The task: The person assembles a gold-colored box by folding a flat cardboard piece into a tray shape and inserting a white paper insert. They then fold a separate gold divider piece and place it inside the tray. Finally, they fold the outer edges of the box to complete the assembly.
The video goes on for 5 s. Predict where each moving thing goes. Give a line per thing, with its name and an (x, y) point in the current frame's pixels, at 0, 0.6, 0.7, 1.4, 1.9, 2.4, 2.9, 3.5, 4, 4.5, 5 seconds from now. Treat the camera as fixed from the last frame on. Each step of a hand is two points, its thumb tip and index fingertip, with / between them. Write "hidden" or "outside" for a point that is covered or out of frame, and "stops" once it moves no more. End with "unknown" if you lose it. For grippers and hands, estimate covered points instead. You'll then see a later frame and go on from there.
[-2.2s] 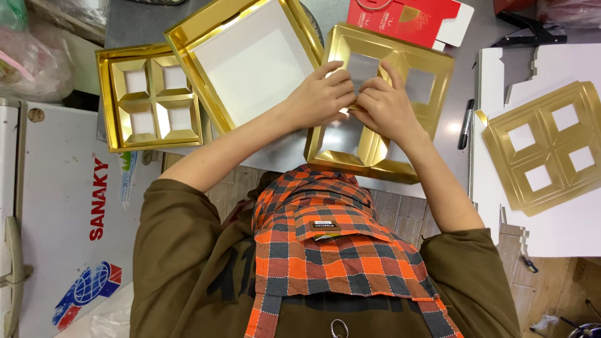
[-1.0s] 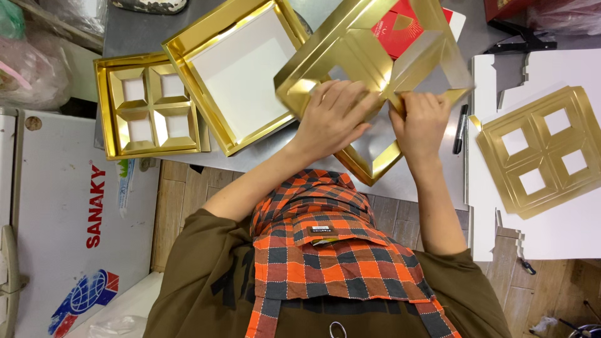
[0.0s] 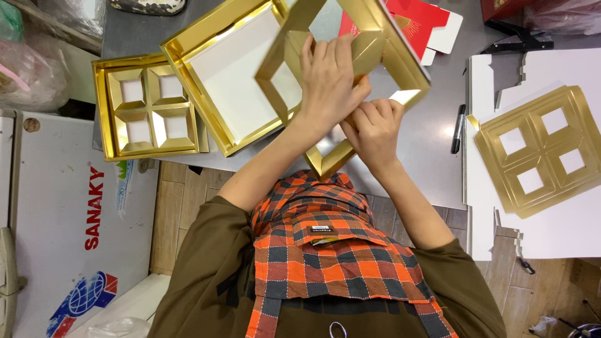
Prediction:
gold four-window divider insert: (343, 75) (326, 84) (319, 79) (316, 94) (328, 129) (326, 140) (319, 114) (291, 118) (297, 75) (287, 76) (317, 97)
left hand: (363, 74)/(349, 33) (347, 72)/(341, 61) (345, 71)/(339, 66) (348, 85)/(334, 92) (329, 67)/(339, 45) (324, 74)/(323, 71) (326, 70)/(305, 38) (326, 65)/(324, 65) (343, 82)/(318, 44) (321, 72)/(319, 67) (339, 110)/(333, 100)
right hand: (341, 118)/(351, 110) (374, 80)/(389, 71) (383, 71)/(386, 72) (372, 84)/(382, 81) (380, 88)/(395, 91) (369, 96)/(384, 98) (376, 96)/(377, 102) (352, 117)/(390, 62) (374, 72)/(368, 66) (359, 91)/(365, 74) (369, 112)/(358, 91)

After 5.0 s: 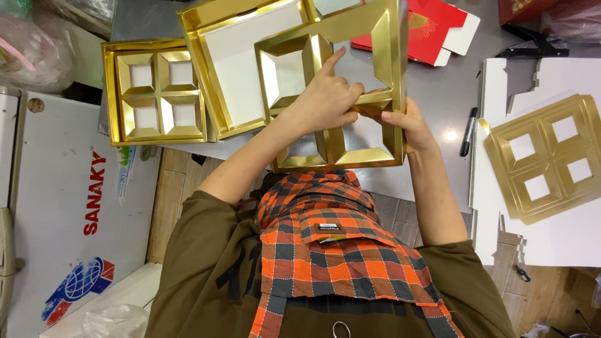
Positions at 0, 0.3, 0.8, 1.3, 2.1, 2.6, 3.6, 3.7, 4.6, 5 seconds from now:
gold four-window divider insert: (331, 94) (324, 104) (332, 90) (332, 111) (325, 129) (325, 131) (325, 117) (328, 110) (321, 80) (293, 61)
left hand: (351, 109)/(347, 98) (337, 103)/(339, 105) (348, 92)/(348, 94) (357, 114)/(357, 114) (350, 64)/(352, 61) (366, 70)/(352, 69) (348, 59)/(352, 18) (341, 81)/(348, 47) (306, 66)/(324, 42) (242, 103)/(215, 59)
right hand: (383, 113)/(372, 92) (364, 111)/(393, 77) (375, 99)/(392, 78) (376, 69)/(390, 59) (381, 82)/(386, 87) (376, 85)/(381, 85) (388, 91)/(387, 79) (391, 83)/(391, 71) (352, 76)/(356, 68) (314, 59)/(317, 48)

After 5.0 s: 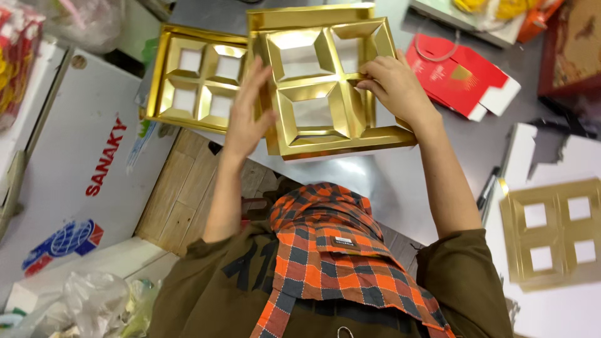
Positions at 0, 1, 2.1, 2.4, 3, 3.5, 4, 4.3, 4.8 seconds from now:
gold four-window divider insert: (338, 83) (314, 57) (314, 65) (316, 69) (253, 73) (186, 89) (199, 109) stops
large gold box tray with white bottom: (312, 75) (312, 75) (312, 75) (314, 63) (255, 70) (187, 89) (197, 108) stops
left hand: (286, 111)/(270, 65) (304, 137)/(280, 86) (299, 117)/(282, 76) (339, 123)/(337, 71) (214, 119)/(207, 113) (201, 130)/(162, 136) (363, 172)/(368, 148) (390, 183)/(400, 164) (393, 193)/(406, 179)
right hand: (358, 85)/(364, 76) (350, 65)/(352, 51) (354, 118)/(360, 105) (369, 105)/(389, 77) (340, 93)/(345, 58) (340, 139)/(342, 115) (460, 168)/(502, 162) (471, 175)/(500, 170) (466, 187)/(491, 180)

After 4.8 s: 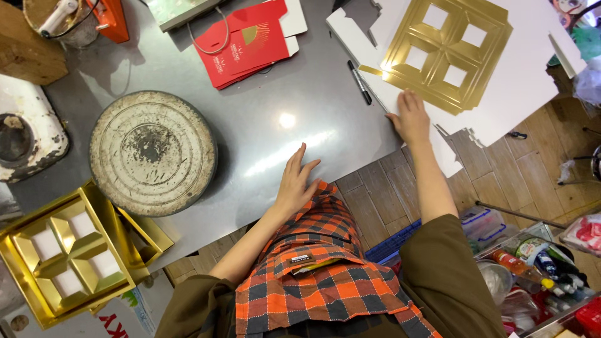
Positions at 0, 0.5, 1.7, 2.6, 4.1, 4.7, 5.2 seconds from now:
large white and gold cardboard box blank: (451, 61) (455, 86) (379, 136) (346, 129) (193, 99) (155, 110) (159, 110)
thin gold cardboard strip: (371, 70) (371, 70) (371, 70) (299, 152) (87, 247) (101, 259) outside
left hand: (319, 180)/(318, 161) (326, 185)/(329, 170) (326, 161)/(324, 149) (281, 152)/(282, 134) (89, 209)/(90, 208) (167, 214)/(166, 213) (90, 209)/(79, 214)
right hand: (388, 114)/(401, 93) (410, 109)/(414, 111) (392, 159)/(398, 143) (429, 108)/(424, 114) unknown

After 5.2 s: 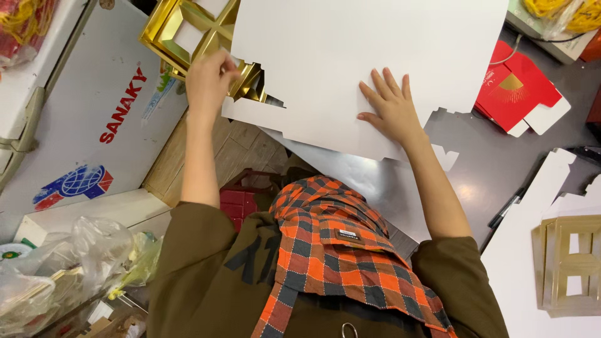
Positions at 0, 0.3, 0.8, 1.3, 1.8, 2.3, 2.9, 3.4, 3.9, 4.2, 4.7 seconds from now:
large white and gold cardboard box blank: (362, 61) (357, 56) (365, 50) (357, 43) (366, 38) (362, 36) (369, 36) (366, 43) (371, 45) (363, 46) (362, 52)
thin gold cardboard strip: (224, 70) (235, 76) (235, 76) hidden hidden hidden hidden hidden hidden hidden hidden
left hand: (243, 76)/(232, 70) (298, 153)/(332, 99) (318, 119)/(332, 113) (330, 75)/(329, 64) (356, 113)/(357, 68) (349, 109)/(348, 76) (347, 99)/(345, 70) (342, 115)/(340, 93) (338, 127)/(340, 98) (337, 126)/(337, 101) (335, 129)/(335, 117)
right hand: (358, 119)/(362, 87) (354, 168)/(363, 115) (409, 126)/(403, 94) (358, 110)/(365, 71) (358, 119)/(374, 67) (359, 107)/(378, 79) (371, 98)/(376, 78) (367, 119)/(372, 100) (361, 131)/(381, 92) (362, 134)/(378, 98) (362, 133)/(375, 111)

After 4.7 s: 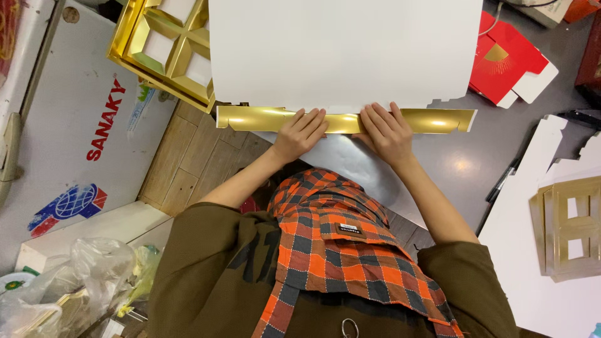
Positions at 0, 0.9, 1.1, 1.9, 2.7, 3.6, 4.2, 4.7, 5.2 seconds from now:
large white and gold cardboard box blank: (343, 52) (339, 47) (340, 44) (334, 18) (354, 21) (335, 69) (331, 52) (341, 41) (353, 52)
left hand: (325, 133)/(323, 121) (318, 127)/(321, 101) (302, 113)/(304, 90) (313, 64)/(317, 16) (340, 95)/(344, 65) (308, 133)/(337, 114) (273, 110)/(282, 105) (302, 109)/(280, 82) (331, 131)/(325, 106)
right hand: (352, 133)/(363, 110) (366, 123)/(376, 95) (375, 120)/(381, 92) (346, 88)/(359, 48) (499, 77)/(501, 65) (356, 189)/(355, 168) (391, 130)/(379, 119) (385, 114)/(404, 101) (382, 144)/(398, 140)

